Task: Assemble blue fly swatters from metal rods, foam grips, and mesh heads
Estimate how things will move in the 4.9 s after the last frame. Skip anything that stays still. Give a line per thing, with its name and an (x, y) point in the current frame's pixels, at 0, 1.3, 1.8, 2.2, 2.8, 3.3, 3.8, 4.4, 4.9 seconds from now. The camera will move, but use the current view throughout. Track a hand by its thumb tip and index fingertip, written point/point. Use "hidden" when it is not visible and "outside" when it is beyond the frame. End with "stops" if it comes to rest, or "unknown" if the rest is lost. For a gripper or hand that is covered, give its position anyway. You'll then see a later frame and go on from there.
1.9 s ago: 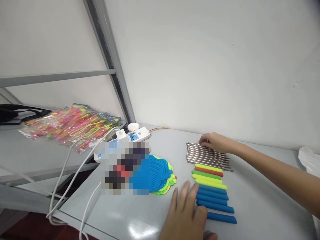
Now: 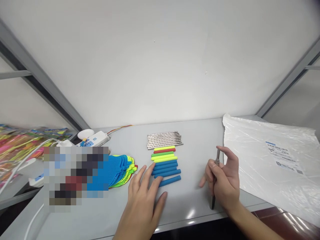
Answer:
telescopic metal rod: (215, 179) (220, 165) (215, 157) (217, 156) (217, 159) (148, 184) (118, 181) (163, 177) (189, 194)
blue foam grip: (170, 181) (179, 180) (174, 180) (174, 180) (175, 185) (162, 198) (139, 187) (149, 187) (174, 190)
left hand: (162, 193)/(164, 181) (174, 185)/(178, 180) (169, 184)/(173, 184) (170, 184)/(175, 183) (171, 187)/(178, 193) (157, 197)/(164, 211) (132, 188)/(139, 202) (145, 170)/(150, 194) (173, 193)/(168, 208)
right hand: (213, 163)/(217, 148) (244, 147)/(228, 164) (249, 141)/(235, 160) (253, 135)/(237, 157) (230, 132)/(235, 157) (176, 154)/(163, 181) (147, 150)/(144, 170) (200, 132)/(202, 159) (218, 140)/(223, 168)

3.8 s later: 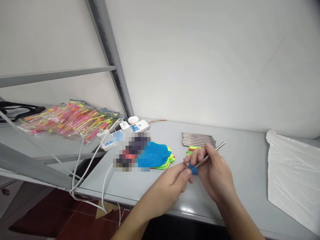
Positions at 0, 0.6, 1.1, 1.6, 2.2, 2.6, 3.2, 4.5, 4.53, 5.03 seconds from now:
telescopic metal rod: (207, 157) (226, 168) (247, 183) (154, 175) (115, 128) (206, 137) (208, 154) (209, 157) stops
blue foam grip: (191, 171) (201, 174) (225, 185) (146, 236) (133, 172) (185, 167) (199, 171) (189, 176) (189, 176) (190, 183)
blue mesh swatter head: (153, 155) (153, 155) (153, 155) (153, 155) (188, 131) (214, 114) (222, 136) (231, 138) (231, 138) (228, 142)
left hand: (190, 169)/(192, 183) (200, 158)/(201, 180) (227, 186)/(218, 197) (153, 183)/(162, 198) (115, 132)/(132, 136) (208, 126)/(200, 151) (209, 148)/(218, 158) (211, 154)/(220, 165) (212, 154)/(220, 165) (215, 157)/(211, 168)
right hand: (210, 142)/(205, 157) (266, 139)/(264, 164) (289, 151)/(292, 179) (172, 155)/(158, 146) (158, 165)/(151, 166) (227, 115)/(226, 122) (225, 140)/(229, 151) (231, 145)/(239, 158) (230, 146)/(239, 159) (227, 149)/(239, 166)

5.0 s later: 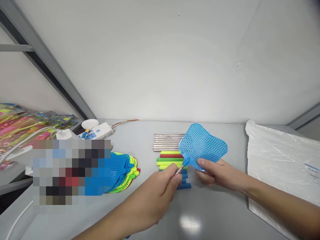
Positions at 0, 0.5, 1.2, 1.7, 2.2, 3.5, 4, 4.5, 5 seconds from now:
telescopic metal rod: (178, 171) (187, 182) (198, 168) (200, 169) (205, 164) (211, 153) (228, 150) (261, 133) (272, 162)
blue foam grip: (141, 227) (143, 236) (164, 228) (165, 226) (166, 222) (162, 217) (156, 217) hidden hidden
blue mesh swatter head: (202, 146) (212, 138) (226, 127) (236, 123) (244, 113) (258, 100) (311, 87) outside hidden
left hand: (182, 174)/(177, 189) (191, 185)/(190, 198) (198, 168)/(202, 187) (198, 170)/(207, 187) (198, 174)/(200, 191) (195, 168)/(195, 188) (198, 175)/(192, 195) (182, 169)/(174, 182) (188, 171)/(176, 174)

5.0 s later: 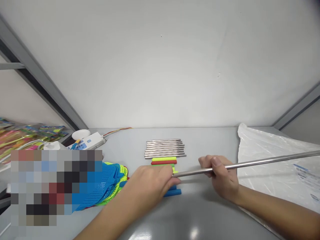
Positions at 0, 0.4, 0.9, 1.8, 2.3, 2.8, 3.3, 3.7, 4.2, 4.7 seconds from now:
telescopic metal rod: (247, 164) (235, 152) (236, 175) (244, 140) (239, 134) (233, 148) (222, 144) (215, 149) (193, 155) (181, 143)
blue foam grip: hidden hidden hidden (176, 163) (167, 158) (171, 163) (165, 161) (163, 160) (160, 163) (152, 153)
blue mesh swatter head: hidden hidden hidden hidden (315, 112) (304, 127) (290, 121) (281, 134) (239, 146) (213, 132)
left hand: (176, 178)/(165, 182) (162, 165)/(150, 170) (174, 173)/(160, 175) (173, 168)/(166, 170) (164, 162)/(157, 168) (169, 166)/(162, 172) (167, 162)/(156, 170) (164, 161)/(153, 168) (164, 158)/(149, 168) (159, 155)/(149, 159)
right hand: (211, 156)/(212, 177) (230, 139)/(231, 161) (206, 166)/(215, 180) (211, 139)/(198, 153) (233, 124)/(213, 127) (210, 140)/(187, 144) (220, 134)/(204, 135) (219, 135)/(196, 139) (209, 140)/(192, 142) (217, 131)/(214, 138)

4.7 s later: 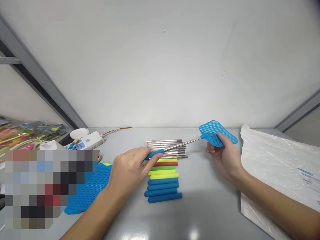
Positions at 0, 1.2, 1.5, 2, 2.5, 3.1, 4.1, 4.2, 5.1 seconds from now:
telescopic metal rod: (182, 144) (197, 143) (224, 179) (197, 208) (223, 163) (215, 160) (217, 170) stops
blue foam grip: (153, 155) (175, 162) outside outside (229, 233) (230, 203) (228, 201) stops
blue mesh swatter head: (217, 133) (240, 114) (200, 127) (175, 156) (209, 142) (208, 143) (204, 146) stops
telescopic metal rod: (164, 141) (164, 141) (164, 141) (164, 141) (164, 141) (164, 141) (161, 141) (163, 140) (213, 147)
blue foam grip: (166, 197) (166, 197) (166, 197) (166, 197) (166, 197) hidden (166, 202) (166, 201) (185, 192)
left hand: (160, 157)/(149, 161) (172, 170)/(179, 163) (170, 175)/(180, 164) (159, 158)/(168, 151) (168, 163)/(171, 163) (181, 199)/(183, 202) (159, 211)/(149, 211) (158, 209)/(148, 208) (190, 191)/(192, 199)
right hand: (221, 132)/(217, 140) (192, 140)/(191, 149) (208, 164)/(225, 181) (199, 227)/outside (231, 171)/(228, 175) (223, 169)/(220, 170) (166, 141)/(168, 143) (167, 139)/(169, 141) (205, 138)/(197, 156)

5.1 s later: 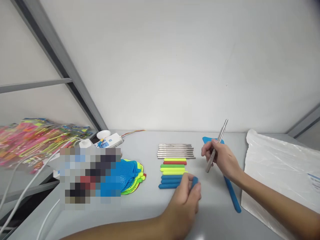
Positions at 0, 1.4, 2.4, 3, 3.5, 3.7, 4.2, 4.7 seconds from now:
telescopic metal rod: (217, 145) (199, 159) (180, 173) (41, 219) (52, 204) (63, 202) (169, 222) outside
blue foam grip: (194, 185) (194, 184) (183, 214) outside outside outside outside outside
blue mesh swatter head: (119, 177) (119, 177) (119, 177) (114, 184) (113, 188) (147, 164) (224, 150) outside
left hand: (198, 182)/(199, 190) (199, 178)/(200, 192) (189, 183)/(192, 196) (69, 215)/outside (71, 205)/(79, 224) (80, 204)/(92, 221) (184, 219)/outside outside
right hand: (210, 139)/(203, 154) (201, 148)/(200, 156) (198, 151)/(192, 155) (116, 205)/(109, 187) (131, 188)/(112, 190) (157, 172)/(140, 168) (231, 166)/(237, 181) outside

